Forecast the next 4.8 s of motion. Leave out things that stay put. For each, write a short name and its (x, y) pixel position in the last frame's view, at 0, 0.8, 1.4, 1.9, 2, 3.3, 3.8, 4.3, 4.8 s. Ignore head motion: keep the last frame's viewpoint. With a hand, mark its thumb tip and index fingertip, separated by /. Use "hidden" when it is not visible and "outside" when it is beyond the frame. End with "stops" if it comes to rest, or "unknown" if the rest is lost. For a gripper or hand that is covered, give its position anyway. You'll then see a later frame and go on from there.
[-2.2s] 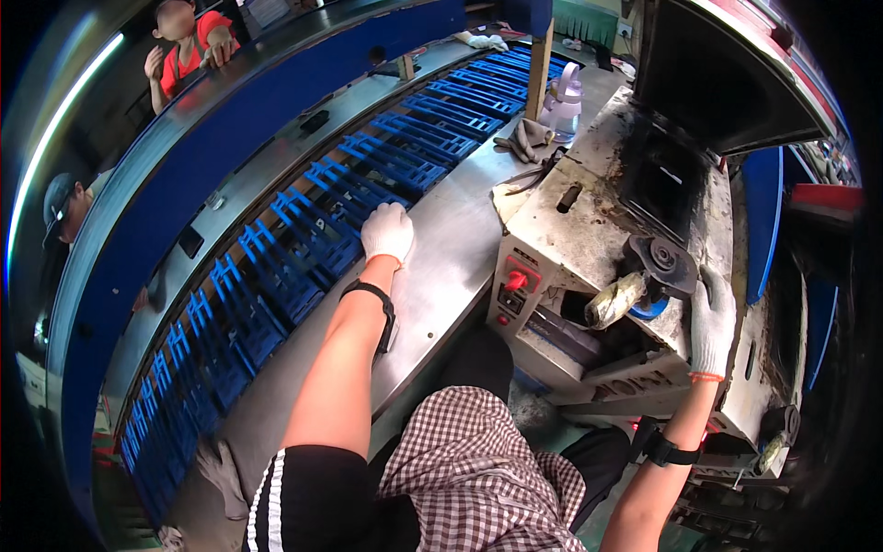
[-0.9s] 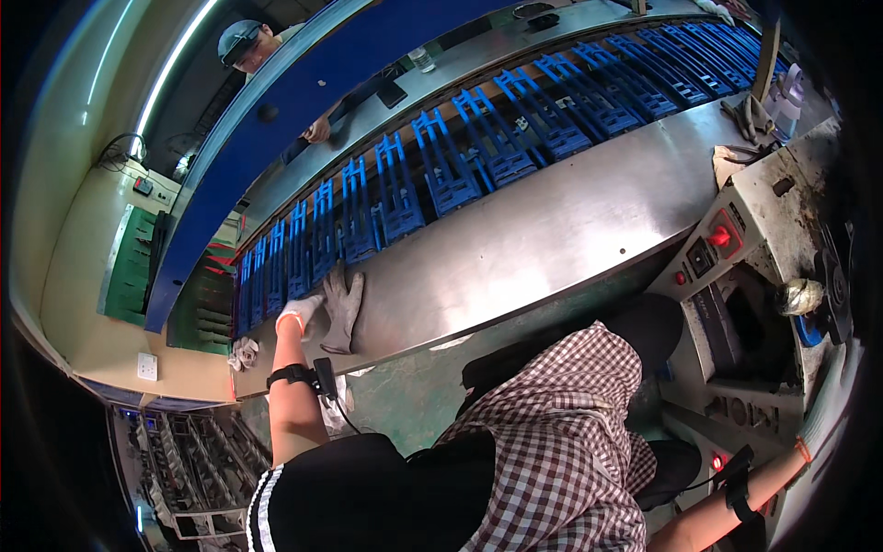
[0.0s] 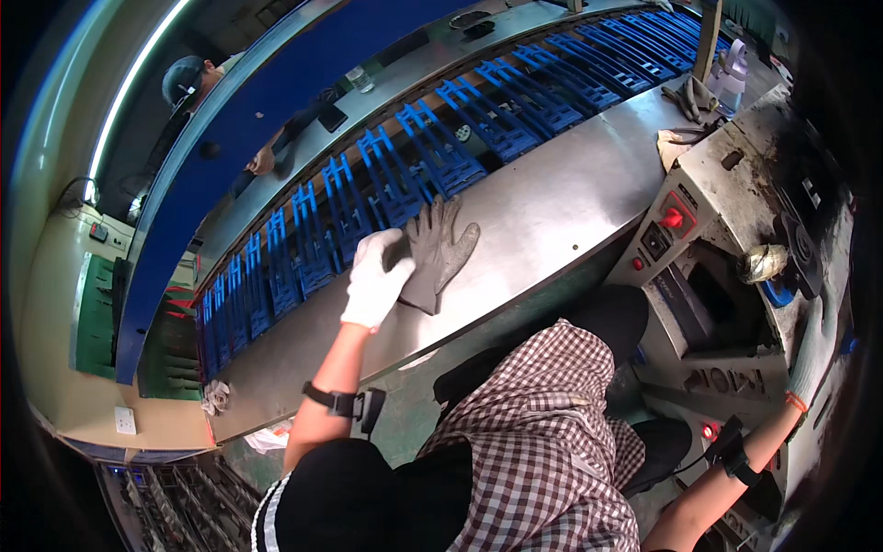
grey work glove: (433, 254) (566, 254) (589, 249) (608, 246) (618, 252) (569, 216) (531, 159) (496, 125) (508, 116)
left hand: (412, 266)/(401, 233) (540, 262)/(545, 245) (529, 256)/(534, 258) (557, 240)/(582, 228) (573, 238)/(592, 224) (580, 190)/(599, 165) (566, 134)/(564, 117) (520, 127)/(515, 128) (532, 123)/(519, 125)
right hand: (820, 300)/(825, 285) (557, 291)/(578, 270) (547, 286)/(549, 277) (548, 291)/(555, 275) (540, 302)/(539, 285) (547, 285)/(553, 272) (658, 344)/(659, 325) (811, 383)/(821, 373) (812, 395)/(822, 384)

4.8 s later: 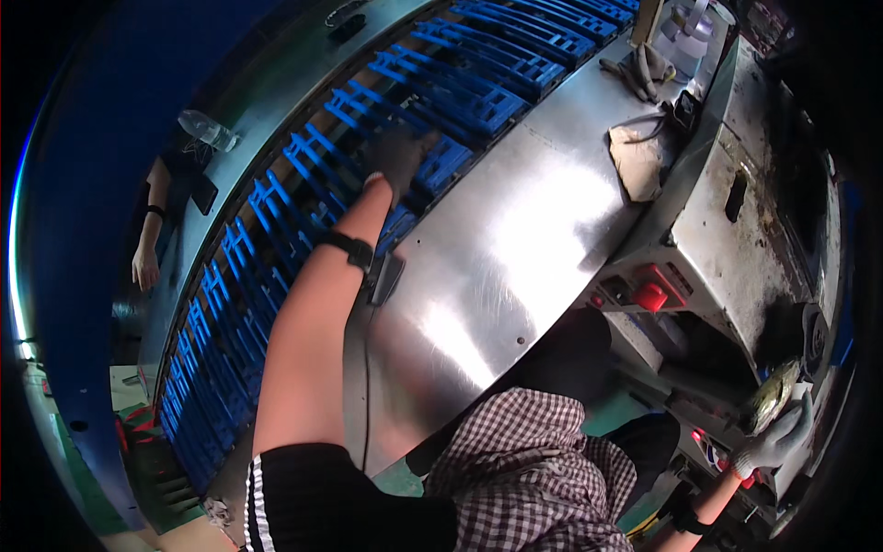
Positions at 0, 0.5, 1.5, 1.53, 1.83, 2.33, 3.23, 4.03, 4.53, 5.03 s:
grey work glove: (396, 155) (393, 161) (390, 165) (392, 169) (394, 149) (391, 157) (403, 164) (433, 133) (420, 155) (381, 204)
left hand: (431, 141)/(416, 145) (436, 144)/(421, 148) (413, 146)/(409, 138) (419, 149)/(415, 146) (432, 129)/(415, 138) (429, 142)/(420, 141) (449, 145)/(426, 133) (461, 116)/(442, 99) (457, 139)/(456, 117) (421, 184)/(431, 160)

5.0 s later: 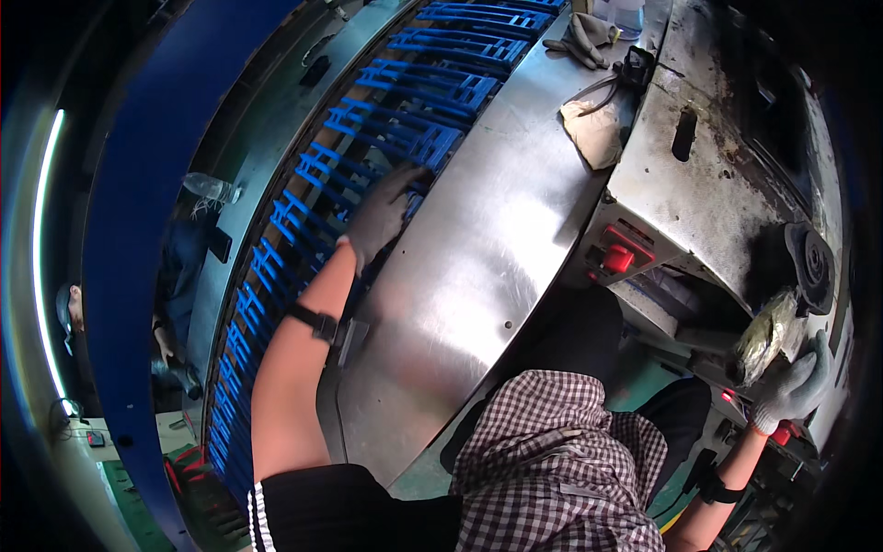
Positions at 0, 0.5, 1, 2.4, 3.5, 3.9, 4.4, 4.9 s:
grey work glove: (379, 215) (364, 204) (369, 197) (356, 202) (365, 187) (338, 232) (365, 222) (338, 209)
left hand: (412, 192)/(418, 168) (399, 183)/(377, 188) (404, 177)/(384, 179) (393, 186)/(387, 192) (401, 168)/(392, 163) (377, 224)/(384, 206) (398, 211)/(391, 208) (369, 182)/(374, 179)

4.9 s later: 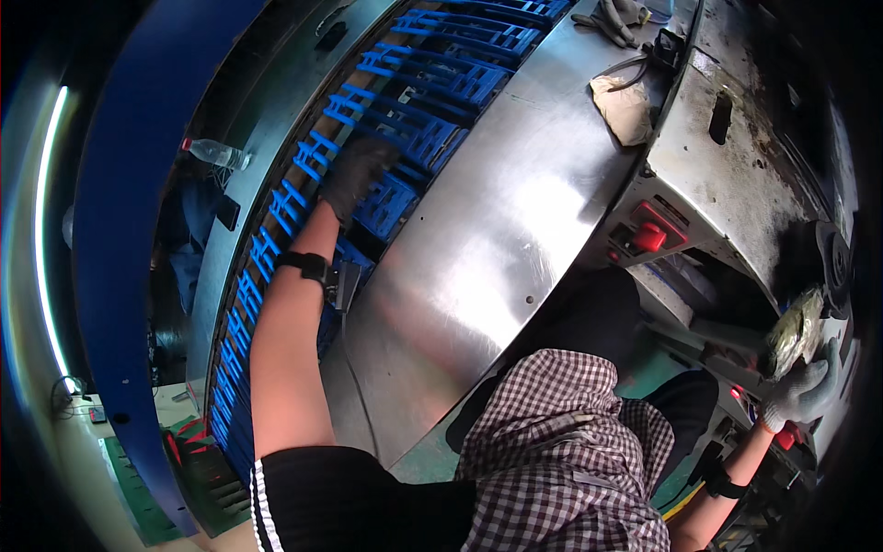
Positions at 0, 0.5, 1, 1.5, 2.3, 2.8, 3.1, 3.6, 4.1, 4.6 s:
grey work glove: (355, 174) (399, 134) (408, 129) (406, 163) (410, 139) (349, 198) (354, 208) (363, 200) (366, 194) (359, 230)
left hand: (389, 147)/(394, 145) (430, 128)/(423, 122) (443, 111)/(429, 109) (445, 139)/(435, 142) (448, 117)/(434, 123) (389, 169)/(394, 172) (389, 185)/(380, 181) (398, 173)/(388, 172) (387, 161)/(382, 167) (379, 203)/(375, 184)
right hand: (826, 365)/(836, 346) (827, 366)/(836, 351) (823, 384)/(835, 364) (822, 383)/(832, 367) (821, 379)/(830, 361) (822, 372)/(831, 354) (824, 371)/(832, 349) (827, 359)/(835, 339) (824, 363)/(833, 344) (825, 370)/(834, 351)

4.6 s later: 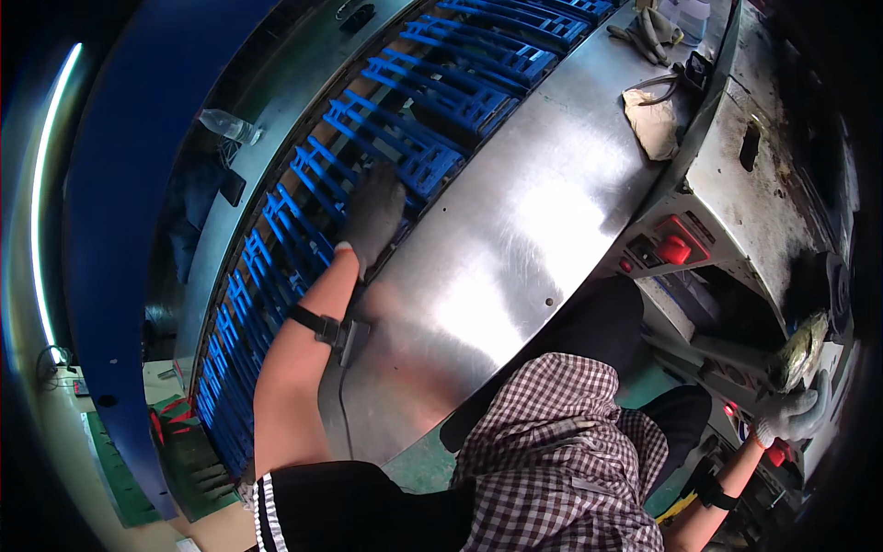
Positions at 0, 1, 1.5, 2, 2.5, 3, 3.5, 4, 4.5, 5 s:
grey work glove: (373, 214) (384, 163) (399, 144) (450, 136) (425, 156) (408, 174) (414, 172) (329, 235) (365, 188) (346, 175)
left hand: (397, 188)/(394, 169) (425, 149)/(419, 144) (430, 129)/(423, 129) (486, 130)/(474, 124) (466, 138)/(455, 143) (454, 149)/(450, 162) (458, 149)/(448, 155) (362, 197)/(358, 180) (390, 168)/(359, 161) (371, 156)/(359, 167)

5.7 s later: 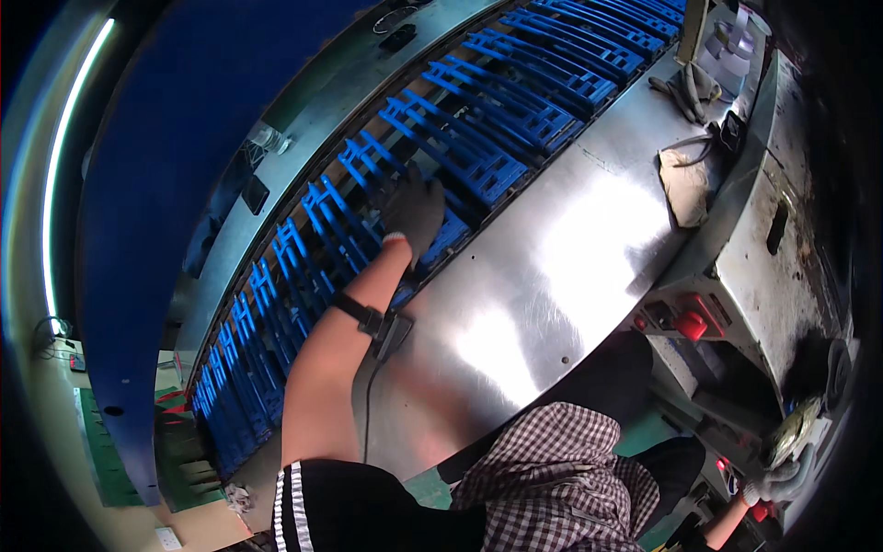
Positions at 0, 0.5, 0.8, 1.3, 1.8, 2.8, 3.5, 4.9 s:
grey work glove: (413, 214) (393, 165) (418, 188) (429, 235) (425, 223) (454, 203) (440, 210) (377, 283)
left hand: (435, 182)/(412, 165) (404, 149)/(396, 152) (432, 177)/(428, 178) (459, 212)/(458, 191) (462, 213)/(470, 184) (496, 192)/(490, 175) (477, 195)/(477, 167) (410, 260)/(405, 235)

